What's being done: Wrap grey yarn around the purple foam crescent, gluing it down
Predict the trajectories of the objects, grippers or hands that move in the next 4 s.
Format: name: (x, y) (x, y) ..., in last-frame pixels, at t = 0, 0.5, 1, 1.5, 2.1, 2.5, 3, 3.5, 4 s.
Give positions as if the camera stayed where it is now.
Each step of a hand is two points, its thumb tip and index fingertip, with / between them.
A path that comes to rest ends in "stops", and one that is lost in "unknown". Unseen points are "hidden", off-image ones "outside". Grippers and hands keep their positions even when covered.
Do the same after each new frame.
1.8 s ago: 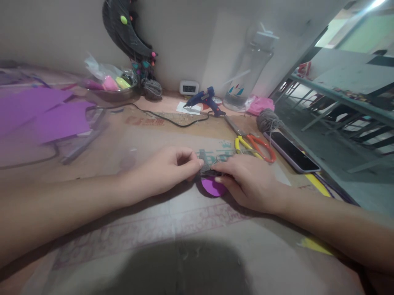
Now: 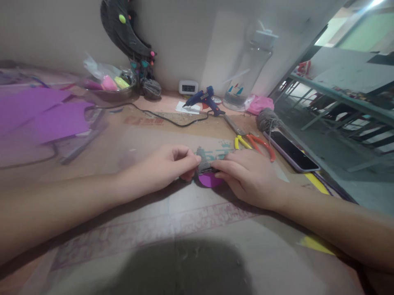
purple foam crescent with grey yarn: (208, 174) (211, 175) (208, 175) (211, 175) (209, 163) (213, 164) (214, 165) (214, 168) (211, 172)
small black thread snips: (213, 170) (217, 169) (213, 171) (220, 168) (233, 166) (239, 160) (240, 160) (238, 162) (232, 166)
left hand: (201, 159)/(191, 175) (202, 158)/(191, 174) (201, 159)/(191, 176) (201, 158)/(192, 174) (202, 151)/(193, 167) (205, 162)/(198, 173) (206, 161)/(197, 172) (203, 159)/(196, 172) (201, 157)/(187, 173)
right hand: (221, 168)/(212, 167) (221, 171)/(213, 166) (221, 170)/(212, 168) (221, 170)/(214, 163) (223, 163)/(222, 165) (224, 158)/(224, 162) (223, 158)/(225, 164) (221, 160)/(225, 167) (227, 174)/(222, 159)

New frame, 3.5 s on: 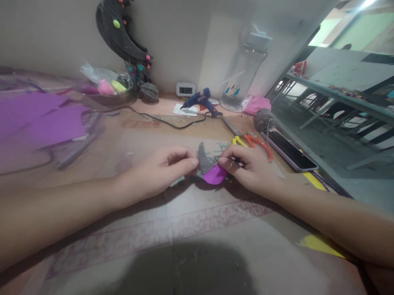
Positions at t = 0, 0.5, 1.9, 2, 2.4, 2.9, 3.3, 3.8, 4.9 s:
purple foam crescent with grey yarn: (211, 170) (209, 174) (206, 174) (206, 174) (206, 175) stops
small black thread snips: (235, 163) (230, 167) (208, 174) (208, 173) (213, 173) stops
left hand: (200, 161)/(193, 174) (198, 160)/(184, 176) (197, 163)/(186, 178) stops
right hand: (219, 162)/(223, 169) (224, 176)/(219, 161) (215, 177)/(214, 171) (216, 178)/(214, 172) (215, 177)/(215, 170) (217, 172)/(214, 167) (216, 173)/(213, 168) stops

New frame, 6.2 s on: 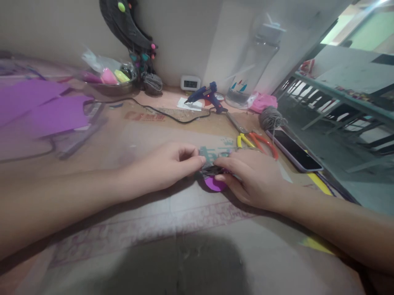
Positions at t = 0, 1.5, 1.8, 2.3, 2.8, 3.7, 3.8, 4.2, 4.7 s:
purple foam crescent with grey yarn: (213, 175) (214, 163) (214, 158) (217, 157) (214, 159) (214, 162) (214, 163) (214, 166) (215, 170)
small black thread snips: (217, 170) (236, 168) (239, 161) (244, 159) (240, 162) (241, 165) (240, 166) (239, 167) (235, 169)
left hand: (204, 160)/(192, 174) (209, 161)/(197, 170) (205, 153)/(201, 165) (206, 151)/(204, 161) (202, 154)/(199, 164) (208, 160)/(198, 170) (207, 160)/(196, 171) (208, 152)/(195, 167) (208, 158)/(193, 171)
right hand: (219, 174)/(216, 167) (224, 162)/(224, 165) (225, 157)/(226, 161) (226, 154)/(228, 162) (225, 157)/(227, 162) (224, 159)/(226, 165) (224, 161)/(225, 167) (223, 164)/(225, 170) (231, 185)/(223, 163)

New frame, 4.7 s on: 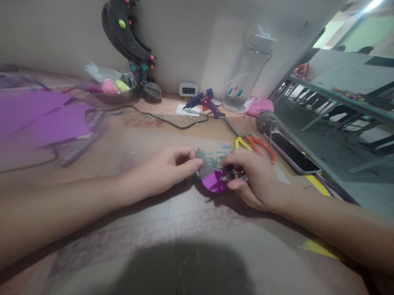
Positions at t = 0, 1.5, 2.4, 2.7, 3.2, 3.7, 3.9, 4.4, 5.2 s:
purple foam crescent with grey yarn: (212, 175) (210, 180) (209, 178) (211, 179) (209, 178) (208, 178) (210, 179) (209, 179) (209, 165)
small black thread snips: (231, 173) (215, 178) (212, 176) (216, 175) (212, 176) (211, 176) (215, 175) (213, 176) (234, 168)
left hand: (205, 162)/(190, 176) (204, 162)/(191, 178) (205, 162)/(192, 177) (204, 161)/(191, 177) (203, 161)/(191, 178) (203, 162)/(192, 177) (204, 161)/(192, 177) (203, 162)/(192, 177) (201, 151)/(193, 167)
right hand: (227, 189)/(220, 167) (214, 180)/(216, 176) (216, 178)/(218, 177) (217, 178)/(217, 173) (213, 181)/(216, 174) (215, 179)/(216, 175) (214, 180)/(216, 173) (214, 178)/(216, 175) (218, 165)/(217, 163)

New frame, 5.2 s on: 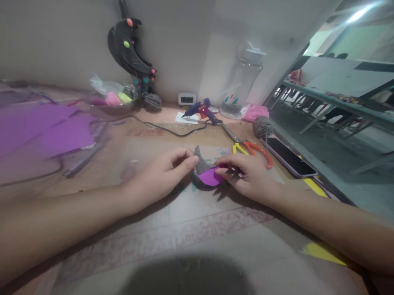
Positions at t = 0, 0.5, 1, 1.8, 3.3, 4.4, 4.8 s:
purple foam crescent with grey yarn: (207, 171) (209, 169) (207, 172) (213, 174) (212, 182) (204, 188) (204, 192)
small black thread snips: (232, 174) (232, 172) (229, 176) (239, 170) (222, 175) (227, 168) (226, 171)
left hand: (199, 159)/(192, 174) (204, 168)/(196, 179) (204, 166)/(196, 175) (203, 167)/(198, 177) (209, 170)/(207, 174) (204, 164)/(195, 177) (205, 166)/(196, 178)
right hand: (217, 172)/(215, 169) (219, 169)/(218, 171) (218, 172)/(216, 174) (220, 168)/(224, 176) (221, 184)/(213, 176) (219, 172)/(210, 162) (220, 178)/(211, 168)

